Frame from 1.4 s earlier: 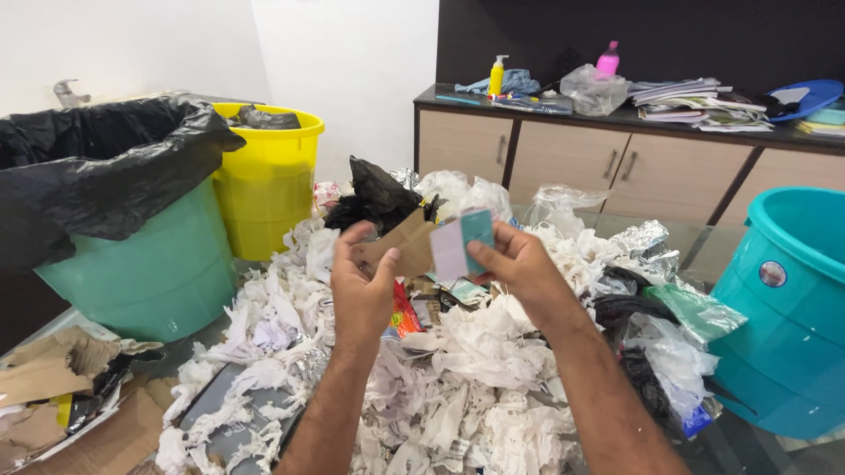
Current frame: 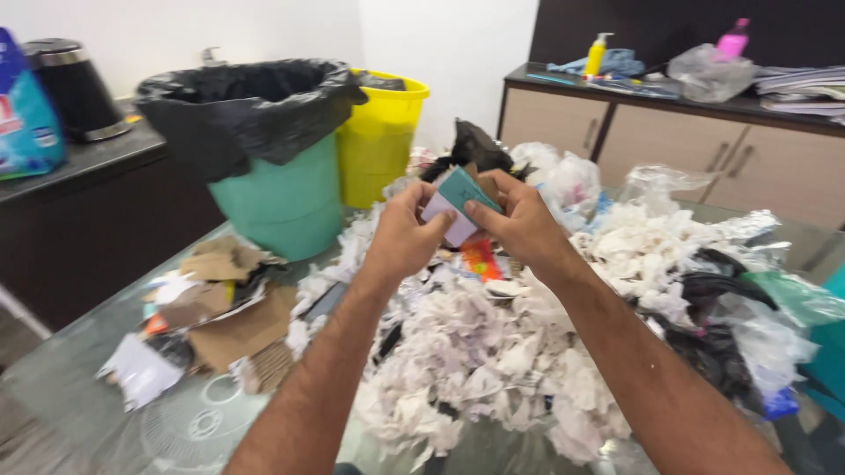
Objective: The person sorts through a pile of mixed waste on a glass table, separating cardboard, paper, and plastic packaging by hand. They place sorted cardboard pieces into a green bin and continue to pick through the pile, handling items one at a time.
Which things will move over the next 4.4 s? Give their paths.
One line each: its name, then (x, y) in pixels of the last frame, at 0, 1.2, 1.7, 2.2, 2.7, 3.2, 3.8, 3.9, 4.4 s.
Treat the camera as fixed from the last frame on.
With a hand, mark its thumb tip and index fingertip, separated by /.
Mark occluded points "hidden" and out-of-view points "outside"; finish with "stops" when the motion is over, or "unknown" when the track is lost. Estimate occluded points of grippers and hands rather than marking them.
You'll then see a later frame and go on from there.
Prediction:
clump of crumpled white tissue: hidden (340, 378) (340, 378) (337, 371) (329, 356) (331, 346) (342, 317) (335, 317) (334, 318)
left hand: (452, 212)/(445, 202) (262, 321)/(212, 271) (257, 326)/(235, 284) (265, 330)/(231, 286) (266, 330)/(229, 285) (266, 327)/(229, 284) (264, 326)/(226, 284) (263, 325)/(226, 284) (298, 259)/(261, 233)
right hand: (467, 205)/(464, 190) (239, 312)/(231, 286) (241, 314)/(237, 296) (251, 300)/(262, 274) (329, 304)/(327, 286) (323, 303)/(319, 300) (349, 320)/(347, 315) (354, 307)/(353, 302) (463, 235)/(459, 229)

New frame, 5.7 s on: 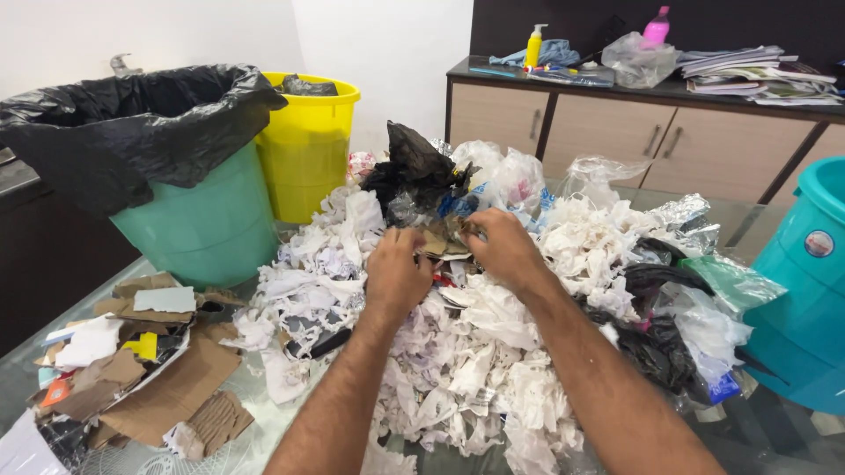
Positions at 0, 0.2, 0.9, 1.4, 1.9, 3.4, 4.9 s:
small white card scrap: hidden hidden (473, 221) (489, 211) (485, 221) (439, 249) hidden
corrugated brown cardboard scrap: hidden hidden hidden (455, 259) hidden (414, 188) (428, 275)
left hand: (424, 257)/(421, 241) (424, 262)/(429, 233) (468, 220)/(469, 217) (442, 267)/(445, 240) (448, 246)/(447, 236) (421, 202)/(431, 198) (431, 258)/(422, 244)
right hand: (467, 236)/(469, 232) (476, 240)/(475, 235) (491, 225)/(492, 209) (504, 211)/(504, 210) (498, 220)/(501, 217) (465, 253)/(462, 242) (449, 252)/(438, 251)

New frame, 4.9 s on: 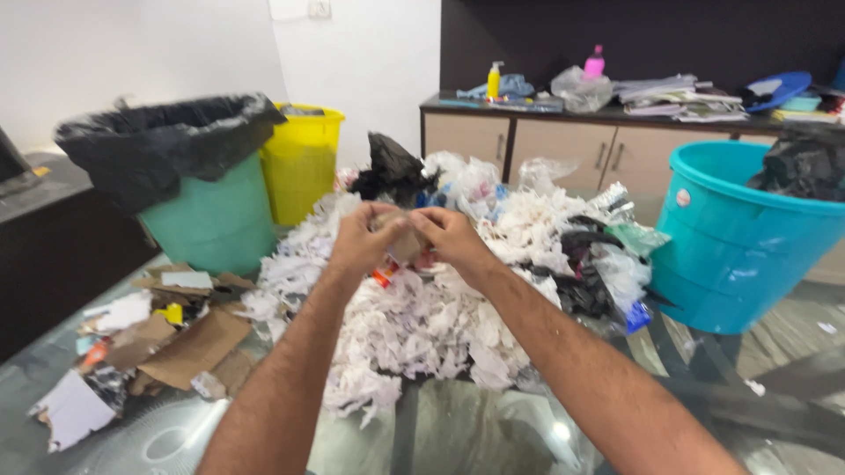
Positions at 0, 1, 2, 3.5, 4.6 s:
corrugated brown cardboard scrap: (401, 237) (379, 226) (165, 277) (168, 310) (158, 296)
left hand: (403, 223)/(396, 216) (367, 222)/(361, 219) (203, 344)/(162, 299) (201, 356)/(146, 312) (195, 346)/(142, 297)
right hand: (416, 217)/(409, 220) (377, 226)/(381, 224) (193, 258)/(181, 253) (198, 351)/(177, 303) (203, 277)/(191, 273)

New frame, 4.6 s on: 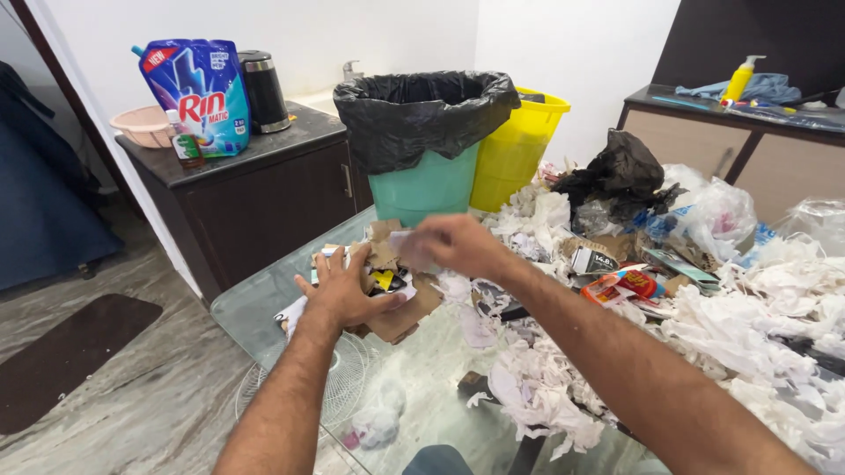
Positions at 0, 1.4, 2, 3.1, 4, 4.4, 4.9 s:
orange snack wrapper: (622, 286) (619, 278) (597, 299) (581, 286) (581, 286) (583, 288) (620, 282)
cardboard scrap with black and white label: (590, 257) (590, 257) (583, 269) (613, 232) hidden hidden hidden
left hand: (402, 308)/(366, 249) (605, 300)/(556, 232) (613, 319)/(557, 245) (621, 248)/(596, 236) (361, 228)/(367, 222) (380, 228)/(391, 206) (621, 354)/(607, 273)
right hand: (428, 249)/(416, 241) (631, 249)/(626, 243) (605, 275)/(589, 259) (640, 231)/(643, 217) (571, 263)/(569, 245) (600, 261)/(595, 247) (671, 287)/(663, 269)

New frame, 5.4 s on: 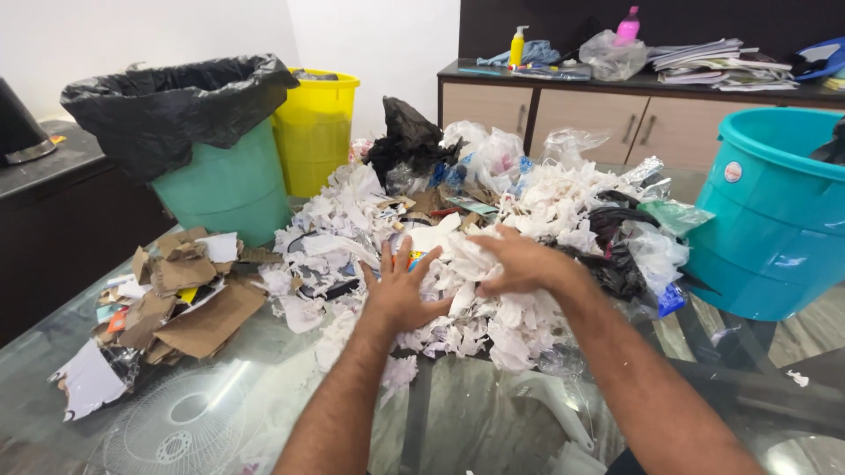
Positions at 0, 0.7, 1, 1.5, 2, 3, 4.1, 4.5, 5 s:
torn pale green card with white back: hidden hidden (438, 207) (479, 145) (493, 193) (463, 194) (369, 217) (206, 206) (204, 241)
left hand: (452, 306)/(438, 248) (409, 268)/(409, 257) (424, 228)/(422, 219) (466, 163)/(463, 149) (460, 188)/(472, 181) (455, 183)/(455, 169) (353, 209)/(348, 198) (149, 214)/(132, 204) (175, 248)/(162, 228)
right hand: (482, 294)/(470, 237) (482, 270)/(486, 228) (483, 230)/(495, 185) (491, 170)/(492, 139) (489, 184)/(486, 185) (477, 187)/(470, 178) (384, 210)/(376, 196) (223, 205)/(230, 195) (221, 231)/(226, 227)

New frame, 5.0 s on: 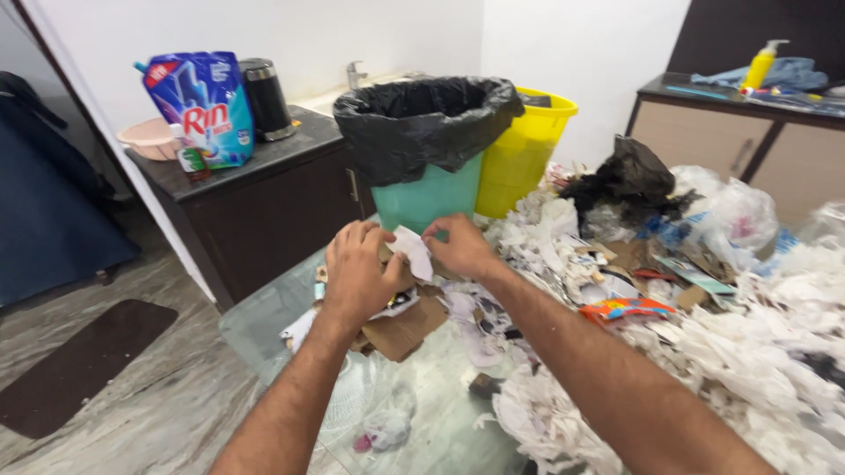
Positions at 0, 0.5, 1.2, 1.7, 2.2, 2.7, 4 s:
flattened light blue carton: (695, 276) (691, 278) (687, 280) (697, 279) (730, 225) (678, 269) (635, 245)
left hand: (398, 259)/(391, 238) (630, 300)/(613, 272) (673, 303)/(670, 289) (701, 290)/(693, 281) (675, 257)/(668, 235) (670, 270)/(658, 261) (635, 245)/(616, 230)
right hand: (424, 243)/(426, 239) (620, 248)/(614, 243) (715, 304)/(728, 305) (708, 297)/(713, 276) (769, 241)/(775, 227) (733, 294)/(720, 256) (673, 270)/(661, 264)

